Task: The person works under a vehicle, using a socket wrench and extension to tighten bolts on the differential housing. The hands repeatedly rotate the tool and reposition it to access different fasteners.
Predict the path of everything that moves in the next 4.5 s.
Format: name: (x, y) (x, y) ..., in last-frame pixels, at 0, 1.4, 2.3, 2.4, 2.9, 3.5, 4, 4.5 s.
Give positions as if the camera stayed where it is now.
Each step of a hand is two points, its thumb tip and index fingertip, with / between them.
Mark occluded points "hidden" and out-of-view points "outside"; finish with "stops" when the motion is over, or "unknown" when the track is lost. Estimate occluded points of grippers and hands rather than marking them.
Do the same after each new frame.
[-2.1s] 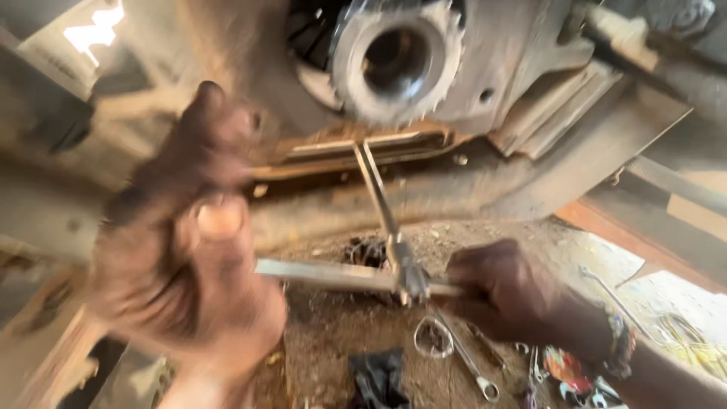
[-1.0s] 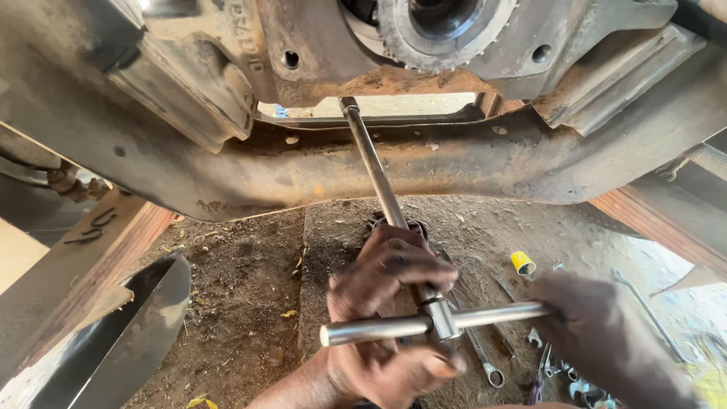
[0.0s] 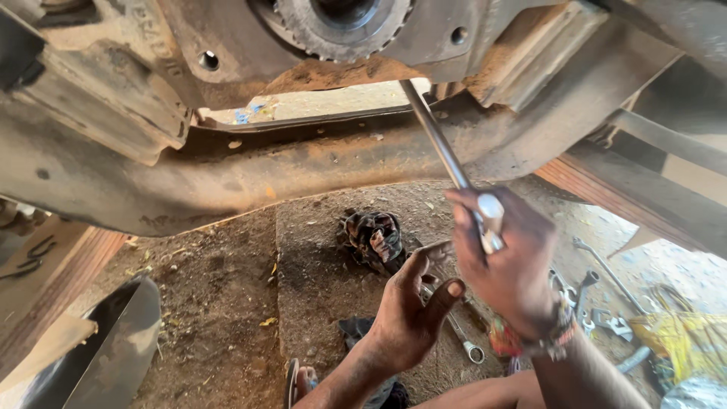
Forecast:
chrome sliding T-handle socket wrench with extension: (479, 209) (478, 187) (517, 200) (521, 208) (525, 207) (486, 215) (497, 219) (533, 226)
left hand: (461, 284)/(448, 241) (473, 205)/(466, 156) (507, 202)/(525, 156) (493, 295)/(458, 220) (283, 319)/(309, 334) (462, 259)/(445, 201) (287, 303)/(291, 304) (572, 68)/(539, 48)
right hand: (458, 207)/(453, 191) (475, 180)/(524, 118) (471, 215)/(530, 142) (507, 188)/(572, 117) (538, 188)/(561, 131) (458, 199)/(488, 136) (511, 196)/(509, 162) (497, 207)/(534, 142)

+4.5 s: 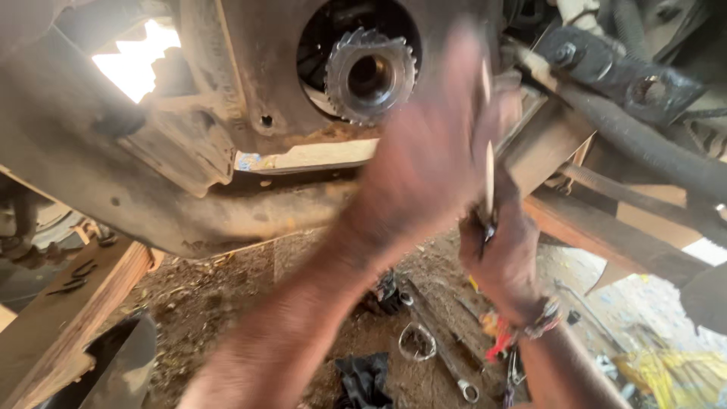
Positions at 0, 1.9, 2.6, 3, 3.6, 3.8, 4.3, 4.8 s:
chrome sliding T-handle socket wrench with extension: (484, 216) (449, 205) (455, 220) (453, 209) (468, 232) (453, 242) (448, 226) (447, 219)
left hand: (488, 119)/(473, 108) (421, 272)/(399, 248) (312, 267)/(316, 265) (300, 178)/(309, 165) (373, 184)/(374, 170) (330, 246)/(327, 241) (321, 202)/(324, 203) (390, 103)/(381, 136)
right hand: (463, 209)/(486, 164) (449, 191)/(483, 140) (424, 240)/(458, 189) (454, 220)/(439, 193) (457, 232)/(445, 209) (444, 239)/(430, 217) (437, 226)/(418, 199) (429, 220)/(418, 203)

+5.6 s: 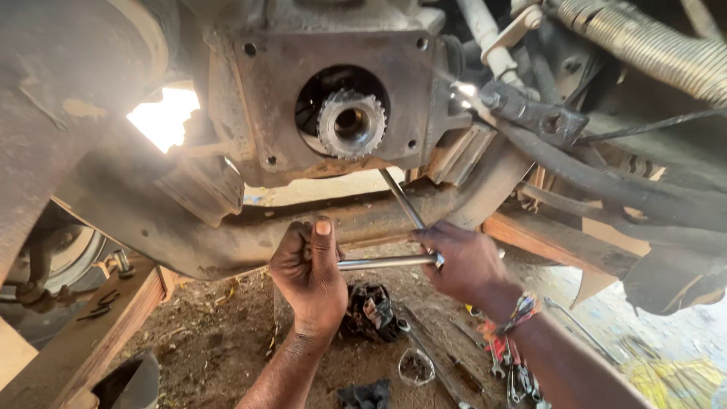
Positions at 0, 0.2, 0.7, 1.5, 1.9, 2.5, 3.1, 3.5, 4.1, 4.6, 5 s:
chrome sliding T-handle socket wrench with extension: (433, 256) (433, 250) (428, 245) (442, 253) (437, 265) (435, 242) (425, 230) (423, 220) (409, 256) (390, 275) (381, 256)
left hand: (325, 225)/(330, 253) (331, 210)/(337, 236) (331, 191)/(328, 223) (368, 212)/(363, 231) (350, 247)/(353, 234) (322, 242)/(322, 240) (331, 162)/(322, 149) (353, 147)/(357, 131) (312, 203)/(311, 193) (267, 285)/(265, 271) (259, 282)/(261, 268)
right hand: (431, 258)/(413, 233) (426, 260)/(411, 236) (422, 258)/(409, 241) (434, 264)/(423, 226) (431, 268)/(418, 242) (425, 248)/(415, 217) (444, 251)/(446, 251) (428, 239)/(437, 246) (407, 259)/(418, 231) (384, 272)/(375, 256) (379, 266)/(366, 241)

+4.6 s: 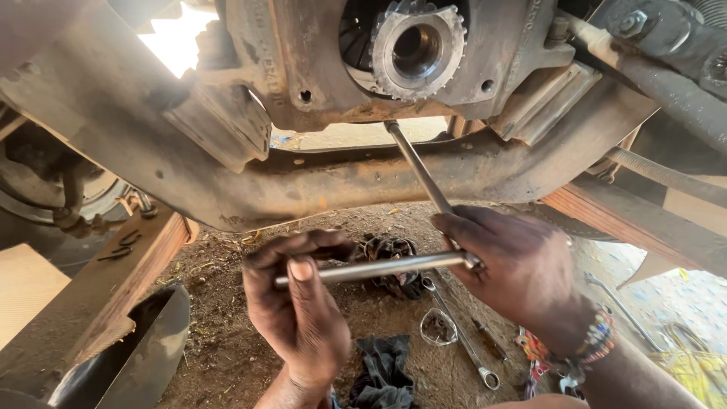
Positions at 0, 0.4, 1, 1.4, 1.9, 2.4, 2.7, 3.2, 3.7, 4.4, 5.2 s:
chrome sliding T-handle socket wrench with extension: (466, 252) (452, 226) (437, 215) (447, 217) (439, 225) (447, 241) (440, 219) (442, 230) (448, 260) (427, 272) (497, 213)
left hand: (304, 260)/(301, 240) (293, 253)/(296, 234) (295, 191)/(274, 151) (476, 232)/(442, 195) (469, 192)/(438, 217) (480, 203)/(438, 224) (471, 207)/(446, 210) (472, 204)/(437, 224) (474, 231)/(440, 257) (447, 249)/(444, 257) (519, 198)/(493, 215)
right hand: (447, 242)/(438, 222) (440, 234)/(427, 201) (439, 239)/(449, 209) (509, 225)/(511, 225) (522, 272)/(541, 272) (506, 264)/(520, 262) (513, 250)/(534, 251) (524, 255)/(535, 264) (548, 279)/(555, 278) (463, 319)/(464, 319) (532, 254)/(530, 246)

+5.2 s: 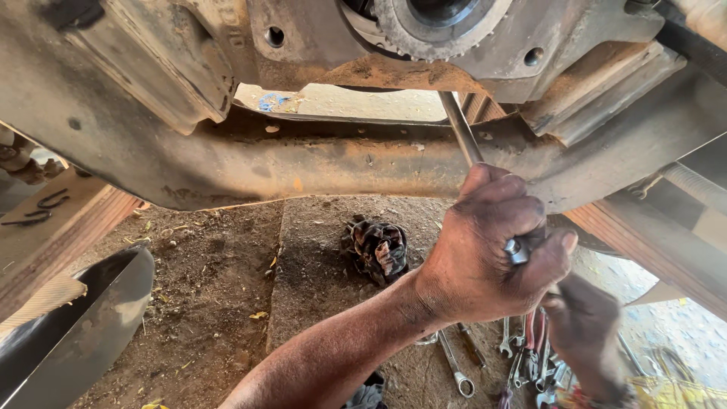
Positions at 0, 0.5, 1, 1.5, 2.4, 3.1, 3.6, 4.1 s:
chrome sliding T-handle socket wrench with extension: (511, 241) (513, 234) (482, 225) (439, 230) (479, 257) (478, 261) (459, 238) (444, 231)
left hand: (560, 242)/(516, 260) (574, 222)/(533, 243) (581, 251)/(534, 275) (534, 262)/(460, 260) (524, 244)/(490, 276) (529, 249)/(475, 270) (508, 231)/(467, 240) (481, 223)/(431, 253)
right hand: (542, 290)/(539, 279) (496, 314)/(502, 301) (415, 246)/(424, 239) (295, 324)/(305, 318) (580, 279)/(588, 278) (471, 276)/(485, 267) (474, 267)/(485, 261) (502, 305)/(520, 316)

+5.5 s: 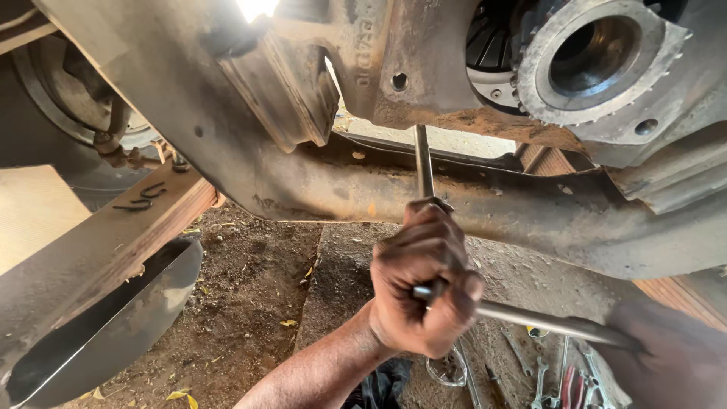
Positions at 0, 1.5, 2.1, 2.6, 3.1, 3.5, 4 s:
chrome sliding T-handle socket wrench with extension: (428, 282) (360, 267) (358, 236) (356, 286) (373, 273) (370, 257) (363, 263)
left hand: (473, 275)/(437, 297) (423, 247)/(374, 281) (426, 243)/(383, 266) (408, 285)/(365, 315) (408, 264)/(385, 288) (417, 256)/(389, 285) (410, 246)/(390, 278)
right hand: (590, 333)/(616, 337) (405, 329)/(422, 330) (370, 313)/(373, 326) (494, 336)/(506, 349) (547, 315)/(580, 326) (483, 337)/(496, 351) (448, 337)/(473, 344)

